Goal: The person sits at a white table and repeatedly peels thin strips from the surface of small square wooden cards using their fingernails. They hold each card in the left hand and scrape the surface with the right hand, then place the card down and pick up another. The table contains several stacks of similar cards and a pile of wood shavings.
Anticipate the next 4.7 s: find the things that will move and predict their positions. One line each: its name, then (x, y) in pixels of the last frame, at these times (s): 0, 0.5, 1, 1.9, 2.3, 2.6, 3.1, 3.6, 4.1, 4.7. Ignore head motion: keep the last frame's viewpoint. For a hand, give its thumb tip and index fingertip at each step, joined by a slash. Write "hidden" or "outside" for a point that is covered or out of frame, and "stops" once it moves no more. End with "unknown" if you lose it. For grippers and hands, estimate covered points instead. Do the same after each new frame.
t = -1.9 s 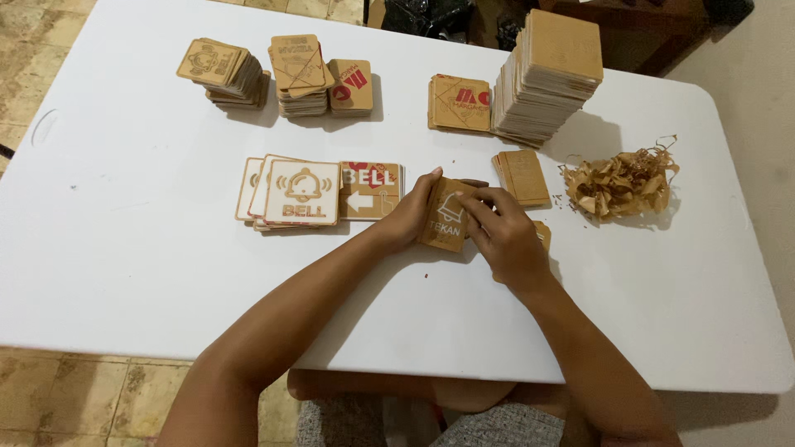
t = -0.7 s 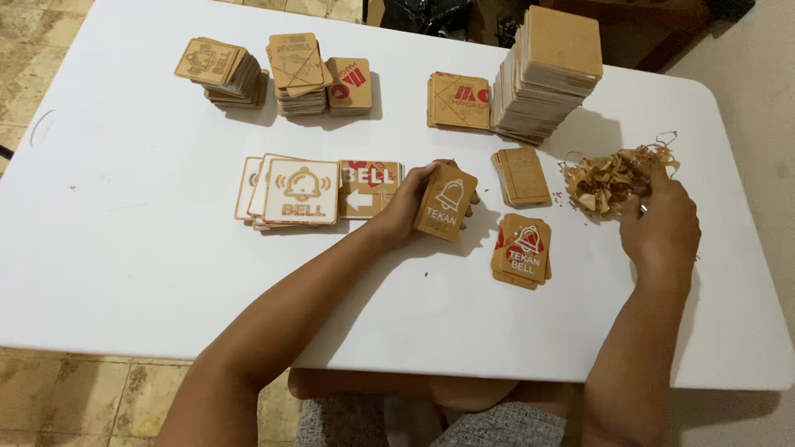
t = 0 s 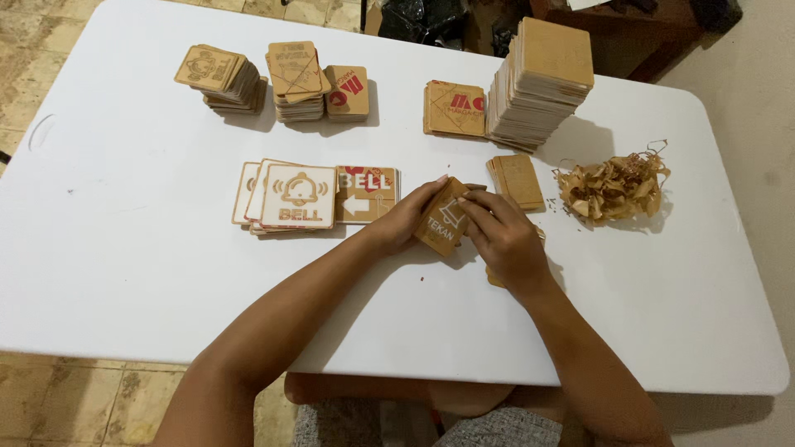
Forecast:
right hand: (468, 214)/(456, 204) (465, 216)/(453, 202) (464, 216)/(452, 198) (470, 213)/(455, 202) (467, 217)/(454, 203) (466, 215)/(453, 203) (466, 216)/(452, 198) (620, 191)/(615, 164) (572, 186)/(571, 159) (469, 215)/(458, 204)

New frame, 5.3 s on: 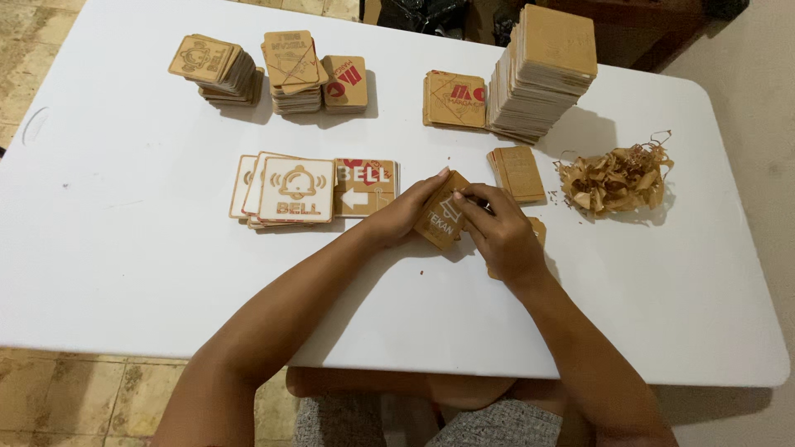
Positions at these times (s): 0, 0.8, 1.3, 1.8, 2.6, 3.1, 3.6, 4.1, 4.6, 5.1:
right hand: (463, 210)/(453, 199) (463, 211)/(456, 183) (468, 221)/(458, 188) (468, 209)/(455, 193) (462, 215)/(452, 204) (462, 216)/(453, 207) (468, 214)/(455, 208) (463, 218)/(453, 210) (462, 218)/(451, 203) (499, 197)/(483, 184)

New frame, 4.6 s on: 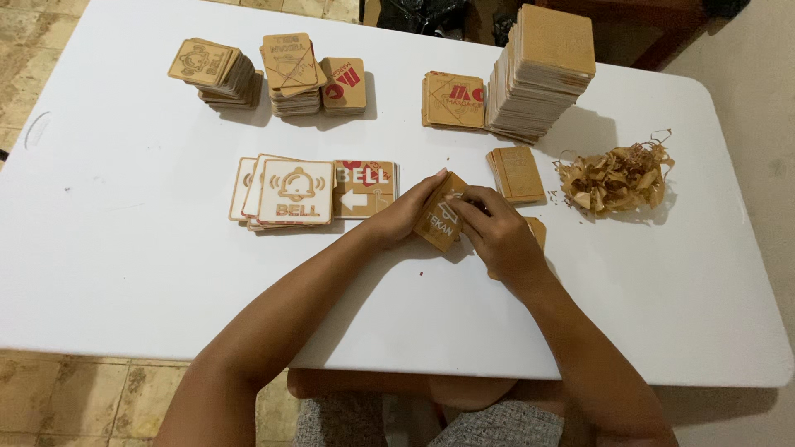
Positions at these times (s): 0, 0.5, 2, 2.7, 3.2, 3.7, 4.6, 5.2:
small brown card with white bell icon and TEKAN lettering: (443, 212) (447, 208) (434, 191) stops
left hand: (452, 172)/(472, 201) (446, 166)/(471, 200) (421, 153)/(462, 173) (421, 148)/(463, 179) (423, 152)/(464, 172) (422, 149)/(460, 174) (422, 154)/(465, 161) (427, 152)/(458, 171)
right hand: (461, 217)/(449, 203) (497, 196)/(482, 183) (456, 233)/(445, 231) (455, 231)/(444, 233) (453, 235)/(442, 230) (452, 233)/(439, 225) (619, 194)/(612, 176) (507, 211)/(498, 190)

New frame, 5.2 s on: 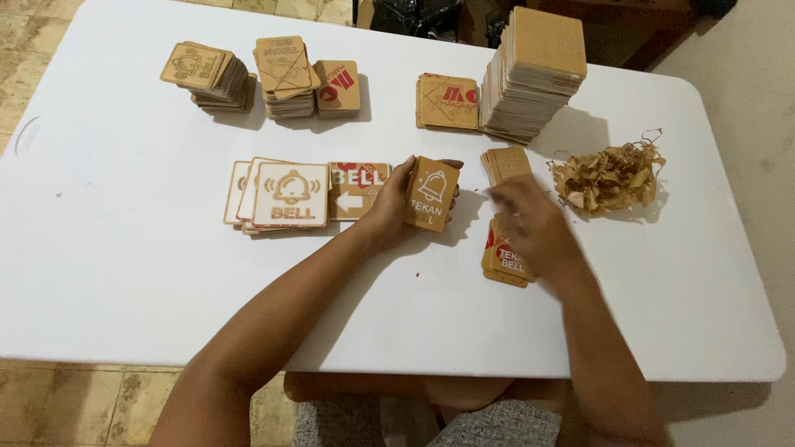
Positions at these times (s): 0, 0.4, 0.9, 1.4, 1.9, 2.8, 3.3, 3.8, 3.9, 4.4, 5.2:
left hand: (420, 153)/(451, 172) (418, 153)/(449, 173) (413, 155)/(454, 163) (406, 150)/(456, 172) (403, 152)/(459, 170) (415, 157)/(454, 177) stops
right hand: (500, 211)/(491, 191) (502, 204)/(497, 188) (597, 182)/(611, 182) (474, 226)/(455, 208) (443, 239)/(441, 238) (440, 238)/(433, 236) (444, 238)/(438, 237) (444, 239)/(434, 239) (442, 238)/(432, 238) (439, 235)/(429, 234) (442, 230)/(431, 222)

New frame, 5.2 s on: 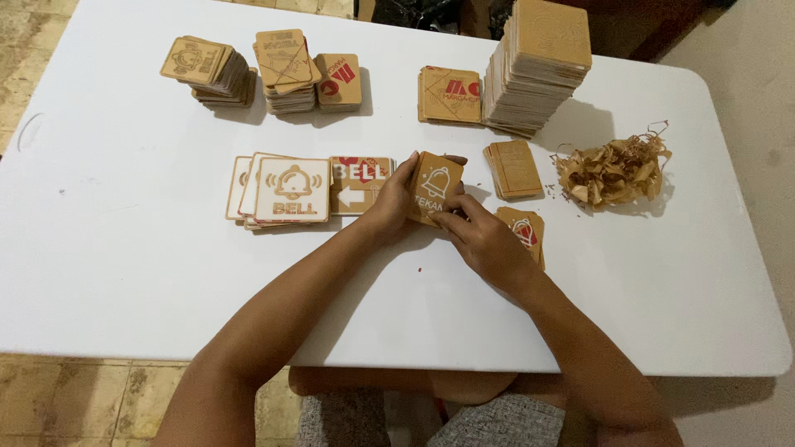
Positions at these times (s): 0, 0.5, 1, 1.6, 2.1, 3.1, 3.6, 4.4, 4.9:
left hand: (423, 149)/(461, 168) (419, 150)/(460, 165) (421, 151)/(457, 169) (426, 156)/(470, 165) (424, 153)/(463, 153) (402, 146)/(462, 157) (393, 150)/(459, 161) (401, 154)/(458, 166) (407, 145)/(464, 177)
right hand: (445, 225)/(434, 217) (448, 220)/(436, 212) (455, 217)/(443, 207) (609, 170)/(601, 153) (630, 174)/(625, 164) (473, 213)/(463, 206) (444, 229)/(438, 226) stops

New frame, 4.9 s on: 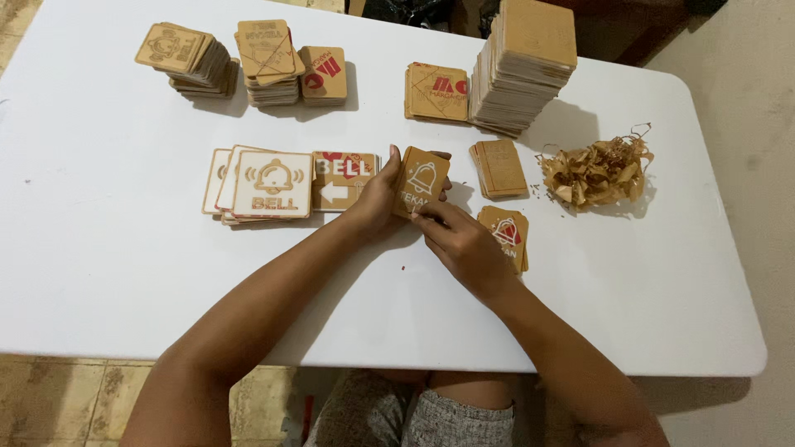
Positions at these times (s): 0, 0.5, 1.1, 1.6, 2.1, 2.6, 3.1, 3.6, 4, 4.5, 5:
left hand: (391, 142)/(449, 175) (393, 144)/(447, 177) (401, 149)/(447, 169) (396, 146)/(451, 164) (380, 142)/(447, 160) (376, 141)/(448, 162) (375, 142)/(448, 162) (374, 143)/(447, 165) (375, 143)/(443, 165) (371, 138)/(432, 165) (371, 139)/(434, 167)
right hand: (426, 225)/(416, 223) (427, 225)/(414, 219) (495, 188)/(487, 177) (618, 189)/(622, 153) (425, 227)/(413, 219) (422, 227)/(409, 217) (424, 224)/(408, 216) (422, 224)/(408, 219) (420, 226)/(404, 217) (422, 228)/(407, 215) (430, 221)/(415, 211)

